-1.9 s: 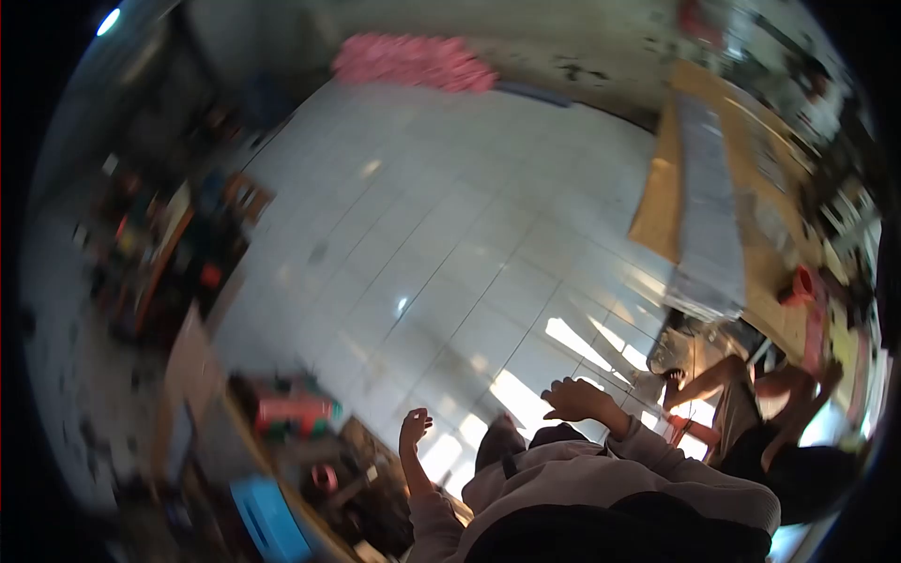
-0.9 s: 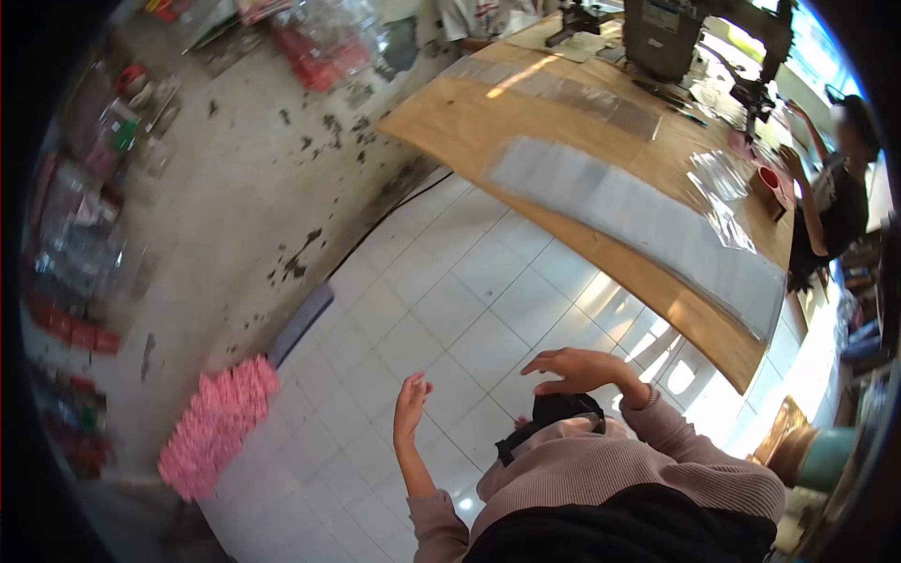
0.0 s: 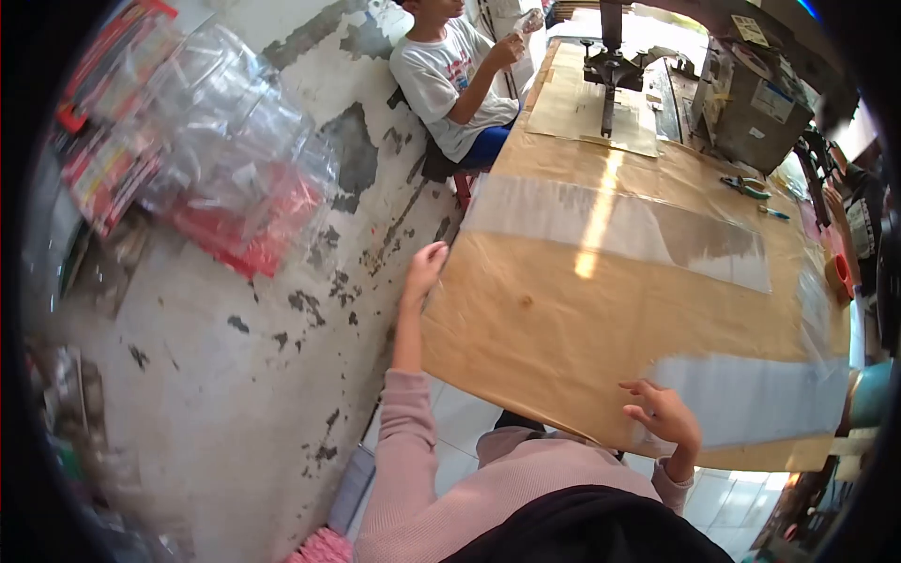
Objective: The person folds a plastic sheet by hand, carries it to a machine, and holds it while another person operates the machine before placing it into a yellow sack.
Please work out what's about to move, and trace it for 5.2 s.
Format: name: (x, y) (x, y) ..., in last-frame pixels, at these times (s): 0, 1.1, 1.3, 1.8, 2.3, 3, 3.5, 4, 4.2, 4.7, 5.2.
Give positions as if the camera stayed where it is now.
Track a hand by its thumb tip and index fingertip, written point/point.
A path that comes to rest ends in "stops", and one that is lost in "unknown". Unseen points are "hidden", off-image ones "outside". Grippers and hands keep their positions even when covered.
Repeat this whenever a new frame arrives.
long clear plastic sheet: (619, 228) (610, 239) (617, 250) (635, 270) (616, 291) (620, 295) (634, 306) (612, 139) (562, 94) (415, 357) (429, 342)
left hand: (444, 246)/(444, 243) (470, 202)/(473, 200) (489, 208)/(492, 208) (523, 132)/(542, 128) (549, 117)/(571, 125) (560, 124)/(580, 131) (579, 130)/(593, 155) outside outside (320, 223)/(330, 219) (462, 145)/(474, 144)
right hand: (623, 411)/(626, 387) (563, 338)/(575, 315) (508, 261)/(511, 224) (703, 165)/(684, 143) (755, 242)/(734, 209) (747, 218)/(722, 199) (748, 222)/(719, 211) (620, 231)/(627, 213) (621, 264)/(623, 256) (562, 362)/(555, 349) (581, 378)/(578, 369)

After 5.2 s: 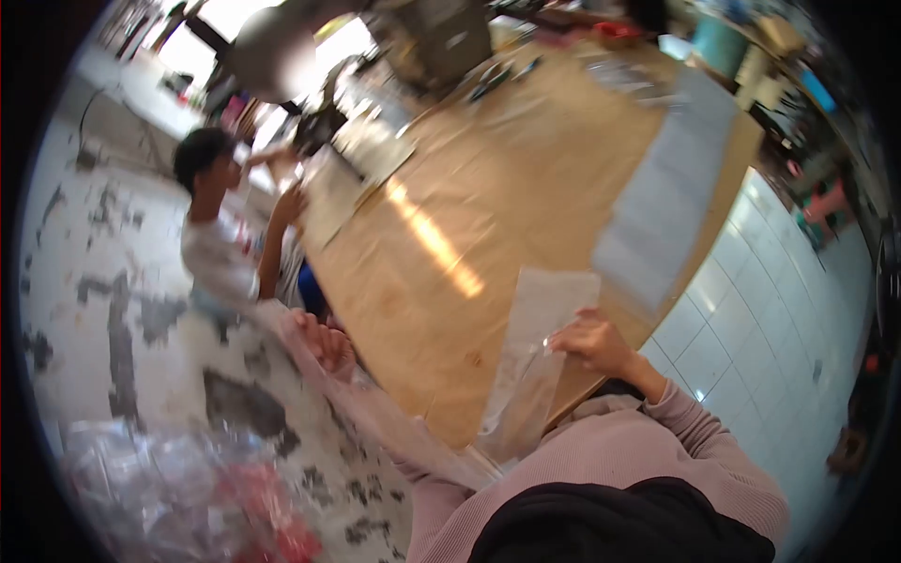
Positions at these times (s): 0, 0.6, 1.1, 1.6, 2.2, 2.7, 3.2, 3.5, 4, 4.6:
long clear plastic sheet: (458, 457) (865, 351) hidden hidden hidden hidden hidden hidden hidden hidden
right hand: (569, 350)/(560, 348) (790, 400)/(789, 398) (818, 404)/(815, 408) unknown

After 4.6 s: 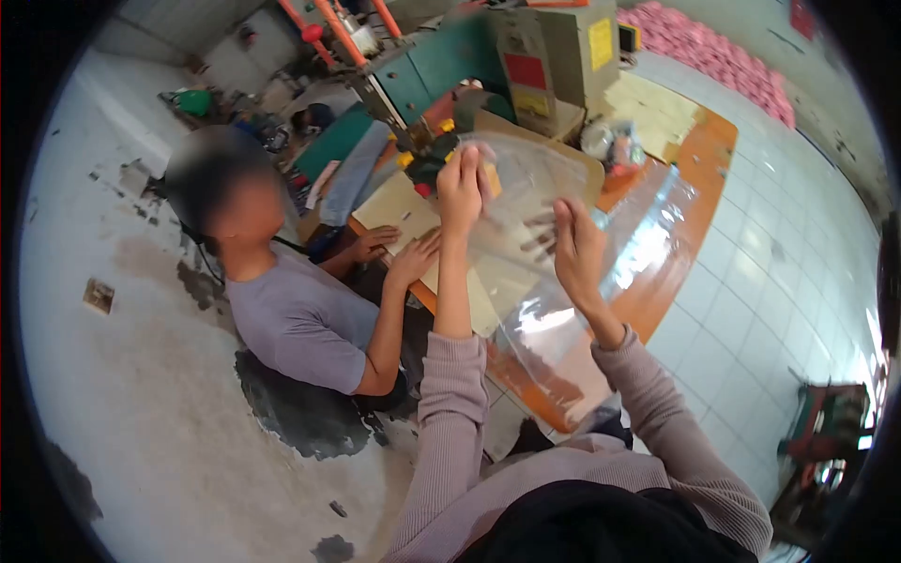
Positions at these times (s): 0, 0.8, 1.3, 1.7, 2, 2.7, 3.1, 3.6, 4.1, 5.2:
long clear plastic sheet: (528, 281) (496, 307) (493, 307) (498, 288) (506, 286) (489, 306) (486, 326) (469, 343) (447, 347) (448, 354)
left hand: (469, 148)/(485, 159) (428, 200)/(446, 206) (428, 211)/(443, 216) (432, 211)/(447, 214) (439, 210)/(452, 215) (432, 237)/(449, 243) (429, 263)/(446, 271) (410, 294)/(423, 294) (395, 309)/(408, 312) (392, 316)/(400, 310)
right hand: (556, 207)/(554, 209) (518, 202)/(512, 205) (503, 214)/(499, 217) (510, 219)/(509, 220) (517, 220)/(517, 220) (503, 240)/(497, 244) (499, 266)/(490, 271) (473, 291)/(467, 296) (451, 301)/(445, 306) (445, 308)/(443, 315)

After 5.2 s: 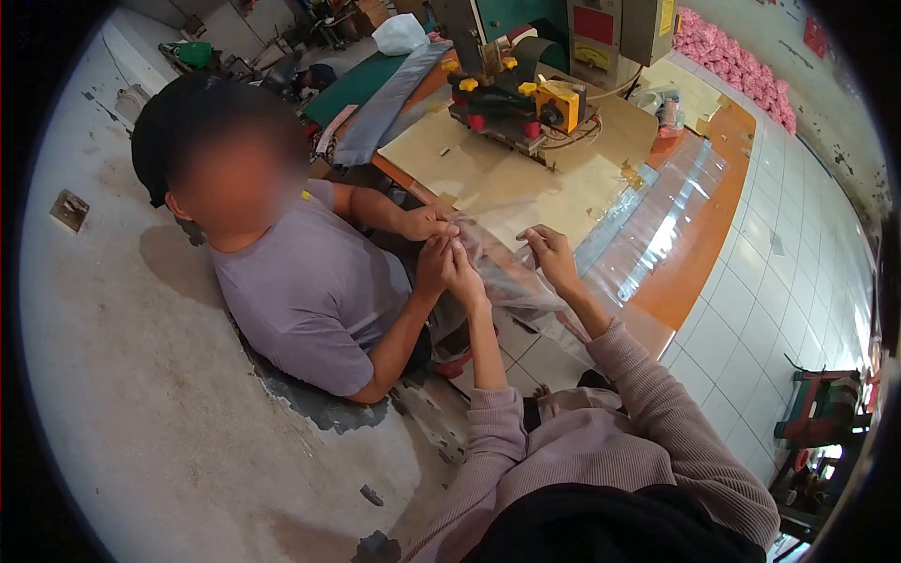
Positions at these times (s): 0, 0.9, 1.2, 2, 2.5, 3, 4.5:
long clear plastic sheet: (521, 289) (514, 257) (496, 291) (472, 294) (473, 290) (476, 288) (493, 269)
left hand: (452, 244)/(459, 240) (527, 301)/(529, 297) (494, 327)/(501, 325) (488, 366)/(491, 365) (481, 359)/(482, 356) (476, 359)/(476, 362) (484, 336)/(486, 338)
right hand: (527, 232)/(519, 242) (591, 326)/(589, 321) (570, 362)/(567, 350) (578, 359)/(575, 358) stops

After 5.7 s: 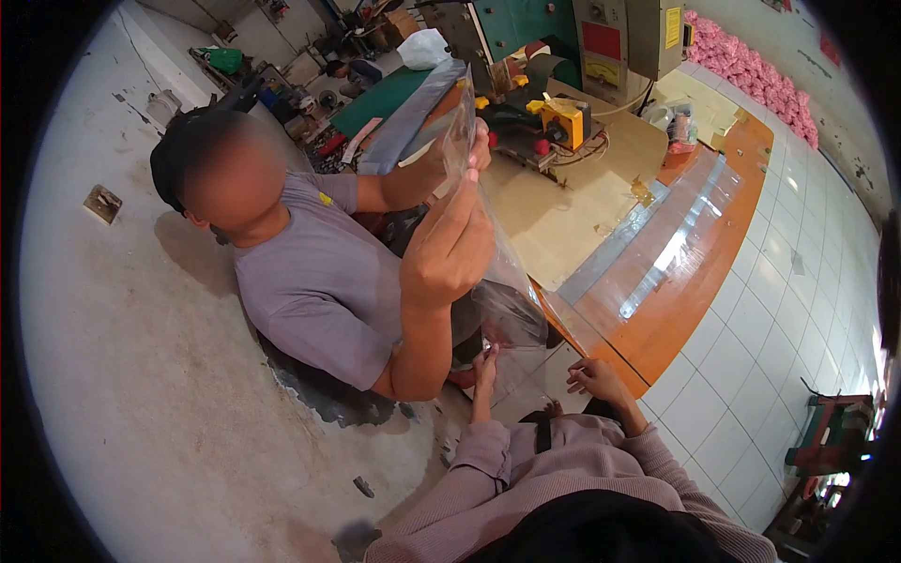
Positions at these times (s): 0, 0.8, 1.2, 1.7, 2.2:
long clear plastic sheet: (507, 281) (511, 282) (527, 260) (587, 340) (638, 335)
left hand: (495, 344)/(496, 353) (497, 347)/(499, 351) (497, 350)/(499, 350) (508, 362)/(508, 365) (539, 380)/(534, 380)
right hand: (574, 372)/(572, 373) (573, 372)/(572, 375) (568, 375)/(569, 369) (570, 387)/(579, 337) (738, 333)/(720, 323)

